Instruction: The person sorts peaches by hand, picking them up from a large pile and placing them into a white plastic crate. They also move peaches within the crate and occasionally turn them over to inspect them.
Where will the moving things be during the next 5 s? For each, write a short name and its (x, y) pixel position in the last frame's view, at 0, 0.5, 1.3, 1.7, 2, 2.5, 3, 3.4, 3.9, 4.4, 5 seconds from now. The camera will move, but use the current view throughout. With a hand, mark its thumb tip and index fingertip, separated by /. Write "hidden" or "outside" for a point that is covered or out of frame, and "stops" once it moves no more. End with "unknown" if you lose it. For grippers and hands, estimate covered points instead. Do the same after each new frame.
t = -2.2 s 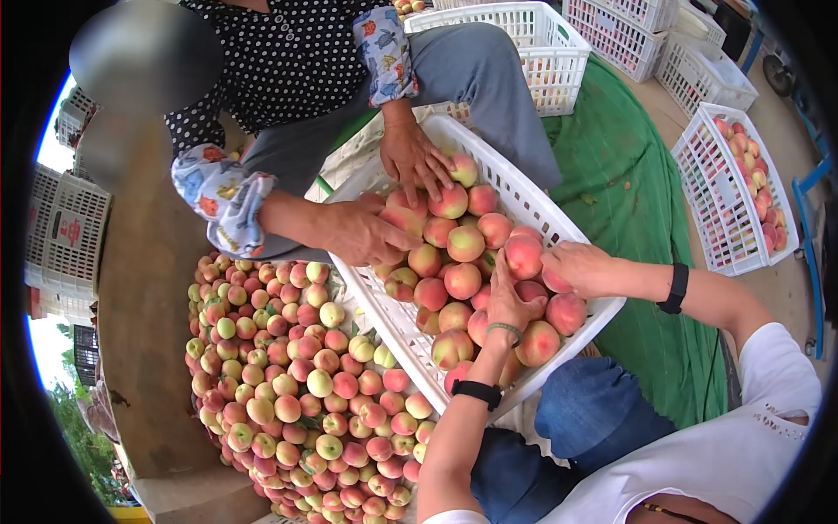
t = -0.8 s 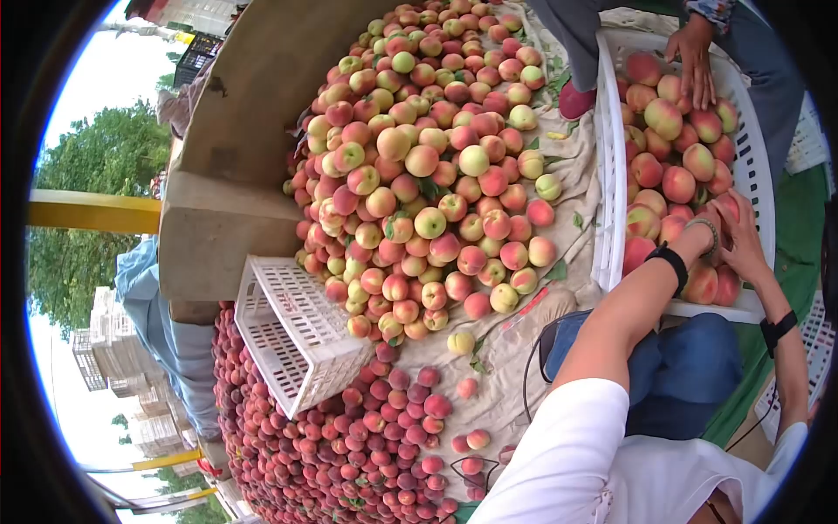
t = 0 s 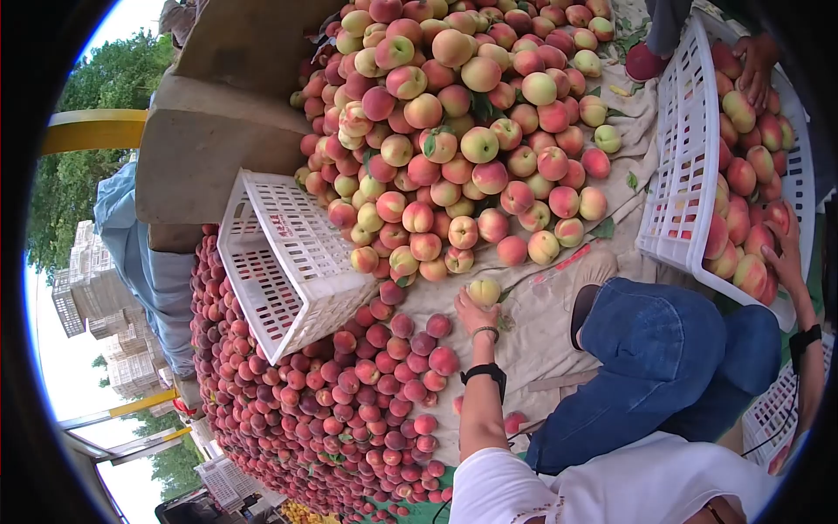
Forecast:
pink-red peach: hidden hidden (490, 232) (715, 158) (762, 195) (764, 203) stops
left hand: (497, 305)/(463, 288) (496, 259)/(471, 254) (481, 217)/(484, 215) (725, 150)/(710, 127) (770, 184)/(758, 172) (766, 219)/(766, 182) (763, 224)/(769, 186) (761, 224)/(767, 184) (762, 222)/(769, 185) (755, 219)/(766, 171) (565, 218)/(558, 201)
right hand: (766, 246)/(770, 224) (766, 248)/(770, 226) (766, 255)/(772, 232) (772, 257)/(777, 236) (771, 255)/(775, 240) (773, 255)/(777, 239) (783, 247)/(790, 216) (780, 243)/(782, 209) (779, 245)/(783, 205) (768, 234)/(775, 192) (760, 228)/(769, 182)

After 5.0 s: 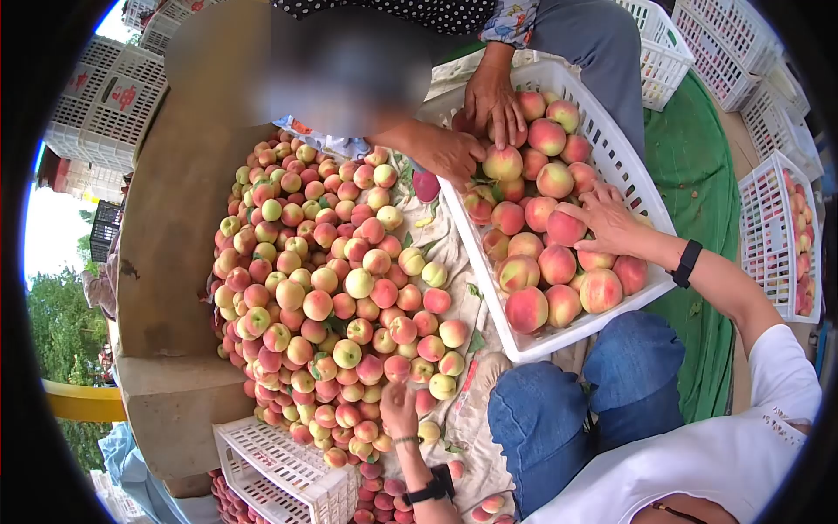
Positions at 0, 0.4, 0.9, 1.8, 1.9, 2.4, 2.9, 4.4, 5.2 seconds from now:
pink-red peach: (566, 227) (566, 227) (549, 221) (562, 227) (563, 227) (563, 227) (561, 227) (545, 213) (545, 213)
left hand: (410, 385)/(400, 375) (547, 292)/(536, 261) (572, 284)/(554, 234) (569, 289)/(549, 236) (569, 287)/(547, 235) (566, 307)/(551, 287) (573, 304)/(543, 272) (567, 315)/(551, 283) (566, 315)/(549, 277)
right hand: (579, 247)/(558, 205) (577, 252)/(558, 203) (579, 244)/(568, 209) (582, 246)/(565, 203) (583, 244)/(564, 207) (584, 244)/(568, 208) (587, 244)/(566, 208) (563, 270)/(541, 253) (567, 273)/(542, 258)

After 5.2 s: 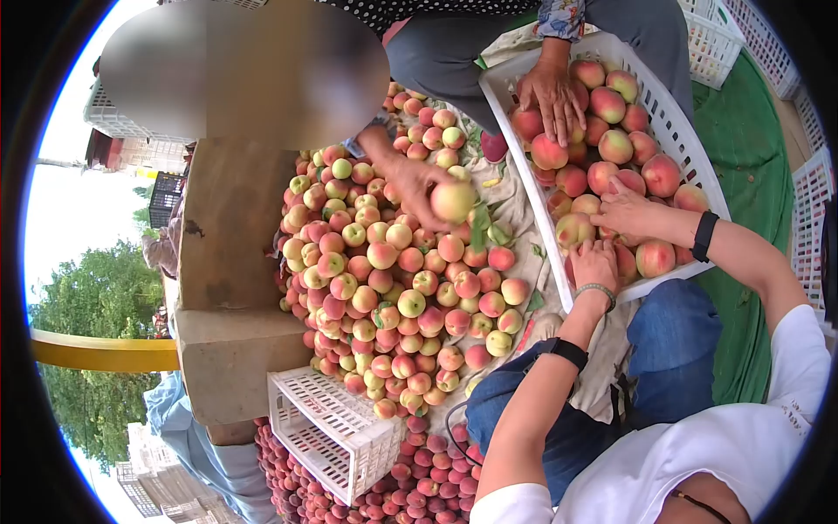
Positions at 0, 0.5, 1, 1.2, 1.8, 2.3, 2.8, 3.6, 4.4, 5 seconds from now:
yellow peach with red blush: (614, 228) (614, 228) (614, 228) (614, 228) (614, 228) (614, 228) (614, 228) (621, 247) (595, 203) (577, 199)
large red peach: (661, 174) (661, 174) (661, 174) (661, 174) (661, 174) (661, 174) (661, 174) (661, 174) (638, 179) (637, 175)
left hand: (620, 279)/(606, 240) (621, 274)/(606, 246) (622, 280)/(607, 244) (621, 280)/(607, 245) (626, 276)/(608, 245) (625, 253)/(607, 232) (627, 243)/(601, 204) (633, 264)/(614, 221) (610, 218)/(582, 183) (586, 207)/(580, 180)
right hand: (623, 238)/(600, 221) (626, 240)/(595, 214) (623, 230)/(601, 223) (621, 231)/(598, 224) (621, 232)/(601, 224) (636, 213)/(611, 184) (637, 203)/(615, 184) (619, 235)/(614, 219) (644, 191)/(627, 169) (645, 204)/(635, 192)

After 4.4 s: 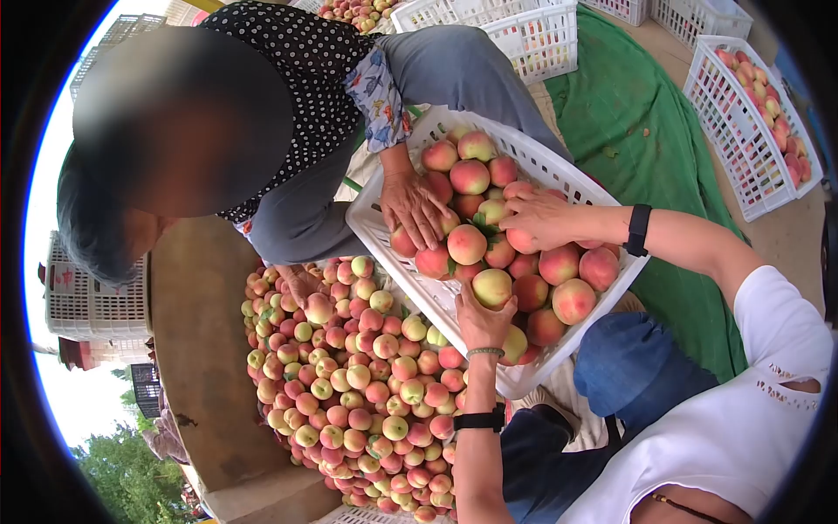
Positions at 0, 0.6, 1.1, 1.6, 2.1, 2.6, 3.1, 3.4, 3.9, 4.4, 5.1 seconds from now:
yellow peach with red blush: (492, 288) (477, 290) (466, 291) stops
large red peach: (526, 234) (524, 231) (517, 228) (521, 256) (527, 290) hidden hidden hidden hidden hidden hidden
yellow-orange peach: hidden hidden hidden (490, 302) (460, 316) (497, 270) (531, 230) (537, 227) (536, 222) (560, 204) hidden
left hand: (511, 297)/(470, 280) (489, 292)/(471, 272) (539, 295)/(521, 269) (507, 316)/(482, 283) (473, 328)/(446, 299) (508, 286)/(485, 251) (536, 241)/(516, 212) (543, 236)/(526, 207) (551, 233)/(520, 205) (566, 212)/(546, 183) (561, 234)/(527, 214)
right hand: (533, 249)/(507, 240) (541, 260)/(525, 255) (527, 244)/(507, 220) (504, 253)/(506, 247) (531, 303)/(507, 283) (549, 313)/(516, 285) (560, 315)/(534, 287) (553, 315)/(519, 278) (561, 312)/(537, 285) (568, 306)/(555, 286) (577, 236)/(534, 214)

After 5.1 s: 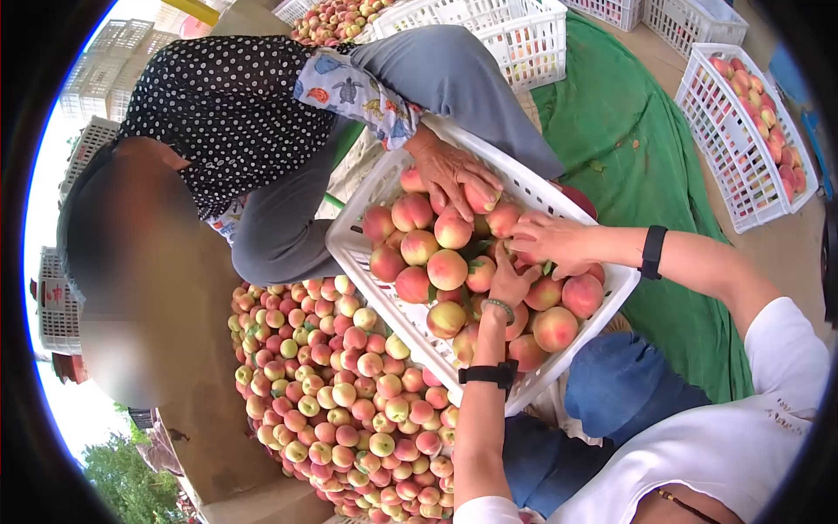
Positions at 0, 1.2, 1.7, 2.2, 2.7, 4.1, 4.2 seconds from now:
left hand: (539, 267)/(505, 243) (543, 307)/(511, 260) (538, 312)/(510, 287) (421, 437)/(409, 428) (350, 465)/(343, 473) (414, 447)/(399, 461) (414, 451)/(392, 463)
right hand: (554, 270)/(510, 250) (568, 297)/(531, 275) (564, 297)/(528, 275) (563, 297)/(525, 277) (567, 288)/(531, 263) (555, 299)/(522, 271) (555, 298)/(524, 270)

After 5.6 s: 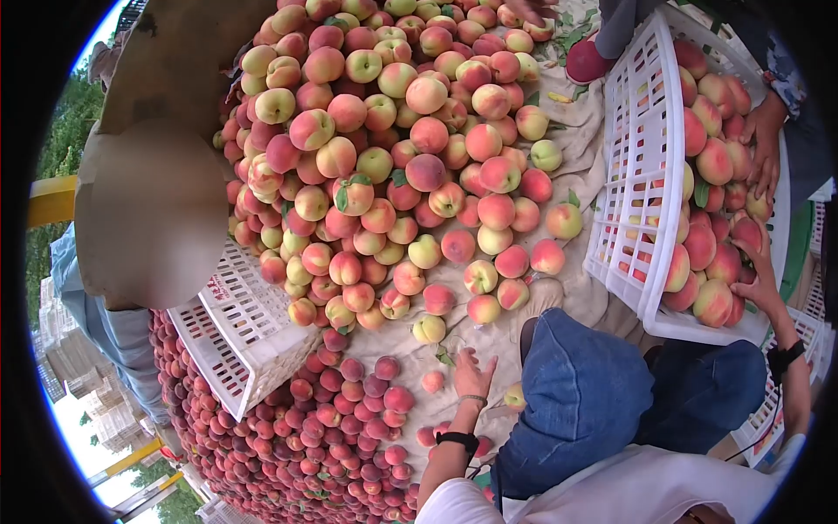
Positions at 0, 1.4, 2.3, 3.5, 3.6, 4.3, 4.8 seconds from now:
yellow and pink peach: (564, 220) hidden (753, 264) (728, 237) (726, 234) (716, 224) (712, 223)
left hand: (501, 362)/(475, 350) (565, 240)/(576, 209) (756, 315)/(749, 221) (742, 259)/(714, 205) (739, 257)/(712, 204) (729, 239)/(706, 192) (705, 262)/(693, 216)

